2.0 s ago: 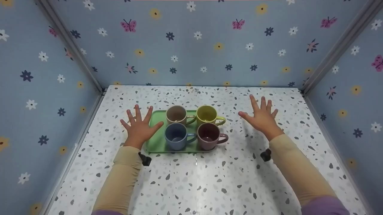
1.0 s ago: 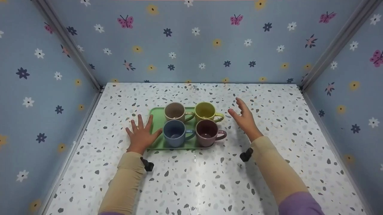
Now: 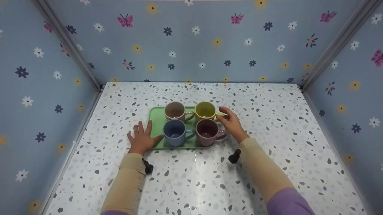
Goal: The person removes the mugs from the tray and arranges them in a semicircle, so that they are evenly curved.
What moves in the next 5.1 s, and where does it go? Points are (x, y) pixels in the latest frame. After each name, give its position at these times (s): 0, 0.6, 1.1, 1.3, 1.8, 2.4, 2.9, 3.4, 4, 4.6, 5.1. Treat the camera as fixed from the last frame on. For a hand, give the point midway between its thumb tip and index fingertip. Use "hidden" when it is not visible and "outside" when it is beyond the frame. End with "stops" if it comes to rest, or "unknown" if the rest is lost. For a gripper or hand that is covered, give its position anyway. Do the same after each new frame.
yellow mug: (205, 111) (205, 111) (206, 111) (206, 111) (210, 110) (218, 110) (224, 110) (227, 111) (228, 108) (228, 106) (229, 105)
right hand: (213, 109) (211, 112) (212, 111) (213, 110) (217, 109) (224, 108) (231, 108) (234, 109) (235, 105) (235, 103) (235, 102)

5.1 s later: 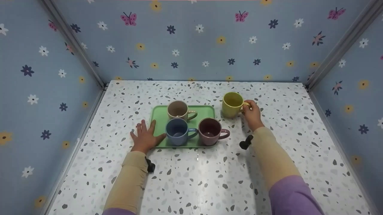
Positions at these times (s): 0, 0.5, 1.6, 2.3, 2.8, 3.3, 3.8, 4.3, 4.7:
right hand: (239, 101) (239, 100) (243, 97) (227, 115) (220, 125) (216, 128) (216, 128) (216, 128) (218, 126)

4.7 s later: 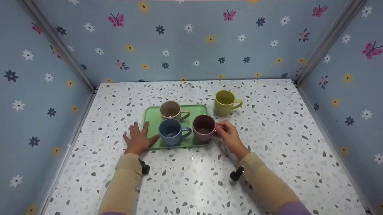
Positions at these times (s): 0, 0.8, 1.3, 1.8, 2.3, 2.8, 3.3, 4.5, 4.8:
mauve mug: (204, 128) (214, 123) (224, 121) (230, 120) (233, 119) (236, 117) (238, 115) (241, 113) (240, 113)
right hand: (211, 124) (221, 119) (231, 118) (237, 117) (240, 116) (243, 114) (245, 111) (248, 109) (248, 109)

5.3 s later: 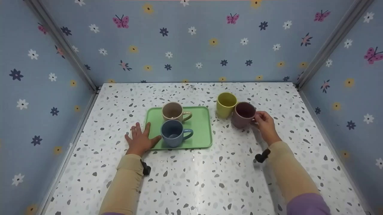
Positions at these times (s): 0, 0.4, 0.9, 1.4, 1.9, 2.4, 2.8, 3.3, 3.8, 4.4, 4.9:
blue mug: (172, 133) (172, 133) (172, 133) (172, 133) (172, 133) (172, 133) (172, 133) (172, 133) (172, 133) (178, 131) (190, 128)
right hand: (250, 111) (252, 108) (250, 97) (233, 94) (212, 101) (197, 112) (188, 120) (181, 126) (181, 127) (186, 125) (198, 122)

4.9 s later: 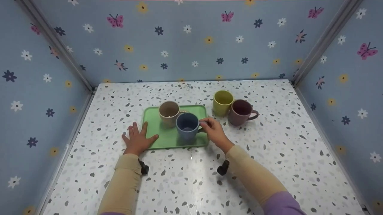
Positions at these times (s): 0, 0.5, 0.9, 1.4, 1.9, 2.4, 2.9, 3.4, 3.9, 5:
blue mug: (187, 127) (199, 124) (207, 122) (216, 123) (225, 125) (231, 127) (235, 129) (239, 130) (242, 129) (243, 128)
right hand: (195, 120) (208, 118) (216, 117) (224, 119) (233, 120) (239, 123) (242, 125) (247, 125) (250, 125) (257, 105)

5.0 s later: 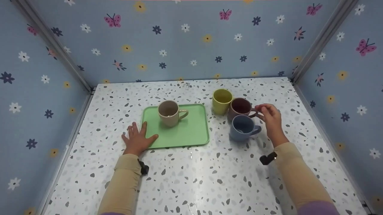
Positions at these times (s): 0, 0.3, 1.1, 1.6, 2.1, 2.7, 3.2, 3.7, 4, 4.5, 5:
beige mug: (169, 113) (169, 113) (169, 113) (169, 113) (169, 113) (169, 113) (169, 114) (175, 113) (179, 113) (189, 117) (198, 127)
right hand: (256, 103) (246, 96) (207, 93) (189, 100) (180, 105) (176, 107) (177, 109) (183, 109) (187, 109) (198, 113) (207, 122)

